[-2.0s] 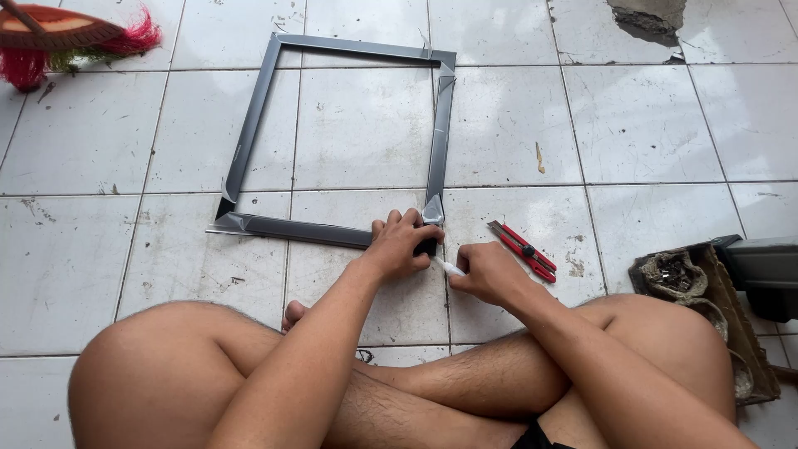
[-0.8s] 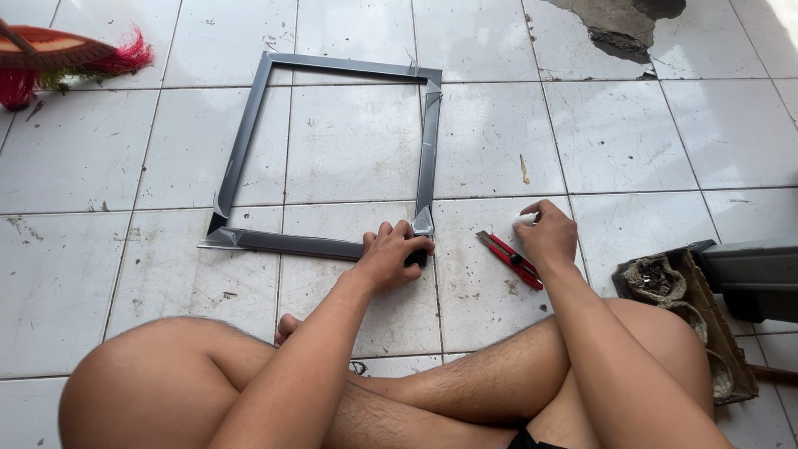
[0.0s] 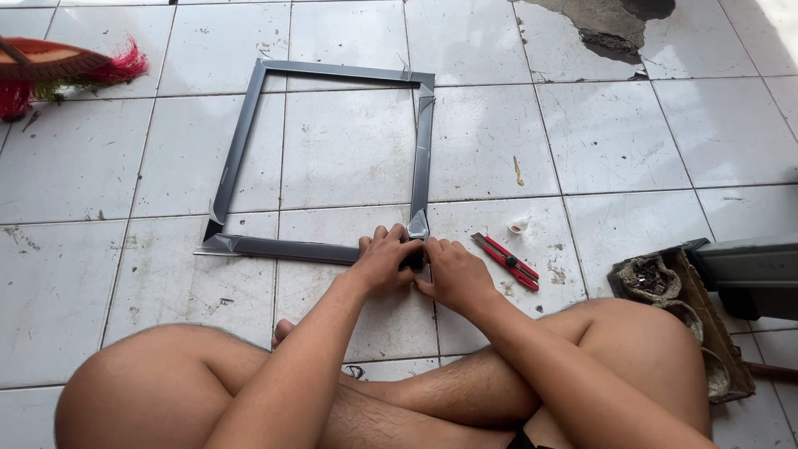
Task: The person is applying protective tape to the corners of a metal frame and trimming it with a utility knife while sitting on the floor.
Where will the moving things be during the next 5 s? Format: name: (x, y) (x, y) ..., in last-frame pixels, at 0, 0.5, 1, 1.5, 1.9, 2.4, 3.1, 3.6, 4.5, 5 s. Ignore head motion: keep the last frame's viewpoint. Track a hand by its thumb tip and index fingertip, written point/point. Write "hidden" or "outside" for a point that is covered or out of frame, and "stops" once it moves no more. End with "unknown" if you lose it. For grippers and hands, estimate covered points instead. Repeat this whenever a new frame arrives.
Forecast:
dark gray rectangular metal frame: (329, 163) (330, 164) (330, 163) (330, 163) (330, 164) (329, 162) (329, 164) (294, 152) (274, 195) (272, 189)
left hand: (410, 272)/(424, 251) (409, 271)/(427, 252) (410, 270)/(426, 255) (425, 269)/(427, 257) (428, 270)/(427, 256) (424, 244)/(420, 239) (361, 244)/(322, 260) (244, 233)/(207, 225) (374, 119)/(332, 84) (395, 128)/(363, 97)
right hand: (419, 282)/(431, 260) (442, 272)/(433, 259) (440, 254)/(438, 260) (443, 243)/(442, 272) (439, 243)/(441, 275) (438, 244)/(439, 270) (433, 247)/(433, 269) (427, 183)/(425, 196) (427, 168)/(421, 177) (442, 163)/(434, 171)

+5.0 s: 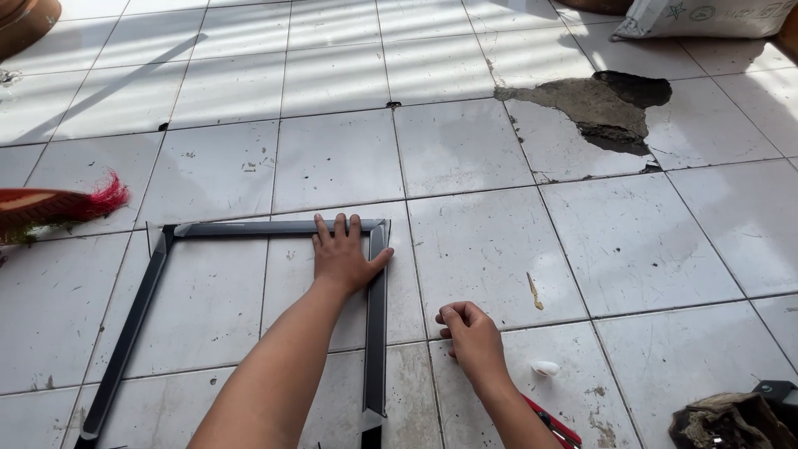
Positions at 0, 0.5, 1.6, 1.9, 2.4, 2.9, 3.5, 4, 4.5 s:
dark gray rectangular metal frame: (249, 339) (262, 327) (270, 363) (271, 357) stops
left hand: (391, 251)/(353, 217) (404, 417)/(415, 340) outside (415, 443)/outside (380, 439)/(373, 428) outside/(425, 409) outside/(425, 412) outside/(428, 412) (420, 442)/outside
right hand: (447, 309)/(439, 317) (442, 329)/(435, 332) (458, 426)/(463, 442) (457, 422)/(462, 437) (451, 434)/(454, 431) outside/(447, 439) outside/(435, 443) (446, 422)/(444, 415) (444, 414)/(446, 408)

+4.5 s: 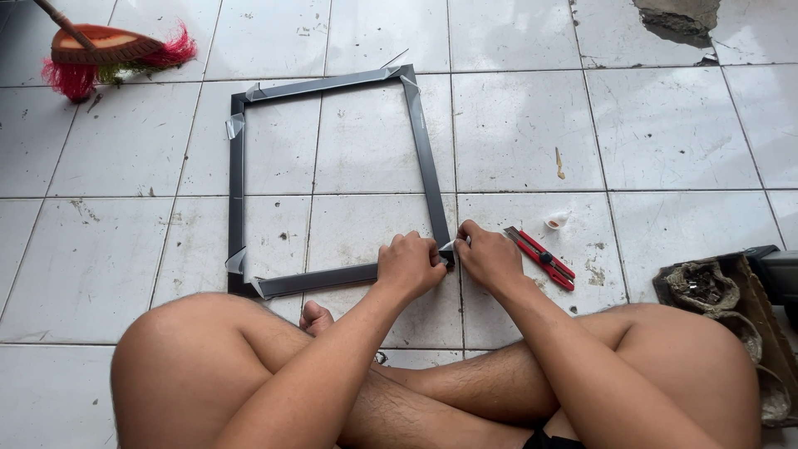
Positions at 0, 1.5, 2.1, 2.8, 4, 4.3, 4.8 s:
left hand: (440, 261)/(432, 266) (435, 270)/(429, 249) (436, 249)/(429, 249) (439, 267)/(432, 249) (442, 265)/(452, 236) stops
right hand: (462, 241)/(464, 242) (467, 242)/(470, 251) (450, 244)/(454, 257) (449, 244)/(454, 256) (445, 250)/(454, 259) (448, 246)/(451, 257) (448, 253)/(457, 264)

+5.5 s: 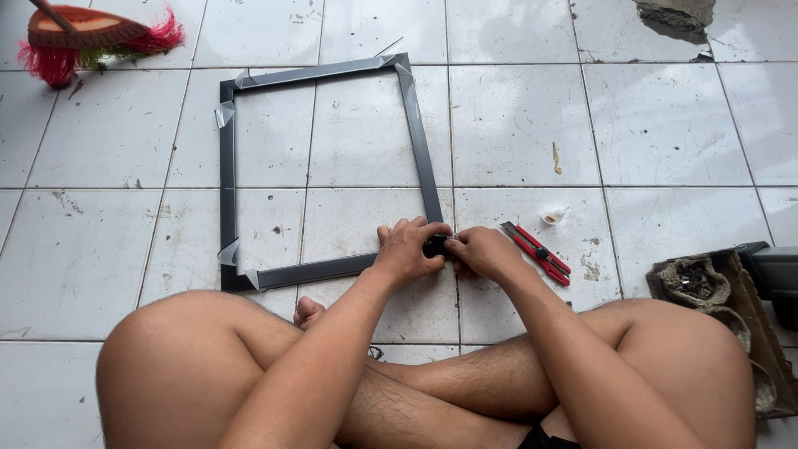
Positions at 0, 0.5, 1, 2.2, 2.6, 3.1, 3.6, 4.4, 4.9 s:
small white glue bottle: (552, 217) (552, 217) (552, 217) (552, 217) (552, 217) (552, 217) (552, 217) (491, 263) (475, 268)
right hand: (449, 245)/(452, 263) (438, 240)/(456, 260) (456, 251)/(452, 265) (451, 248)/(450, 266) (445, 252)/(453, 268) (463, 264)/(463, 275) (594, 233)/(603, 219) (485, 277)/(485, 257) (479, 280)/(482, 269)

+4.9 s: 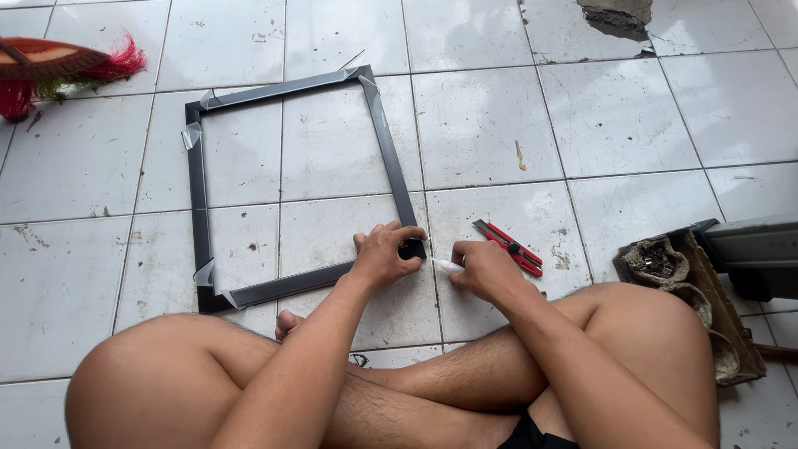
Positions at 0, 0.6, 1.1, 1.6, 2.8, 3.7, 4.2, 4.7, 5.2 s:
small white glue bottle: (449, 267) (447, 267) (446, 266) (446, 266) (517, 209) stops
left hand: (416, 260)/(425, 240) (416, 260)/(425, 239) (416, 260)/(425, 240) (416, 261)/(425, 240) (424, 264)/(433, 244) (425, 264)/(434, 242) (425, 263)/(434, 243) (430, 264)/(431, 247) (437, 263)/(430, 247)
right hand: (454, 279)/(456, 267) (446, 277)/(455, 269) (445, 273)/(454, 268) (448, 272)/(453, 267) (511, 219)/(517, 207) (458, 253)/(445, 242) (449, 266)/(451, 255) (454, 223)/(449, 239) (453, 227)/(452, 241)

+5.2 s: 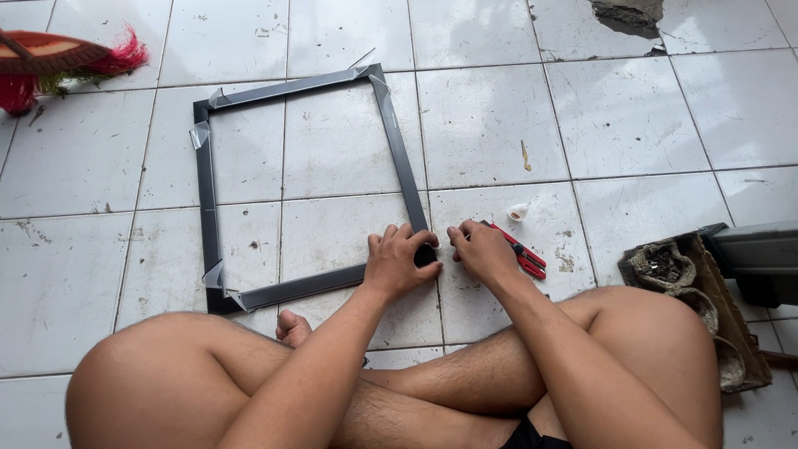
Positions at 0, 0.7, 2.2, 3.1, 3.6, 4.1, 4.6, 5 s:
dark gray rectangular metal frame: (305, 185) (304, 185) (370, 135) (356, 139) (356, 141) (353, 139) (369, 132) (417, 29)
left hand: (439, 264)/(432, 248) (444, 263)/(432, 229) (381, 244)/(404, 232) (413, 265)/(364, 256) (393, 231)/(388, 240) (384, 227)/(386, 237) (384, 238)/(373, 231) (375, 222)/(352, 196)
right hand: (456, 228)/(455, 242) (453, 233)/(454, 239) (427, 261)/(444, 248) (442, 210)/(434, 223) (416, 261)/(420, 233) (432, 215)/(428, 236) (437, 208)/(439, 197) (441, 213)/(451, 194)

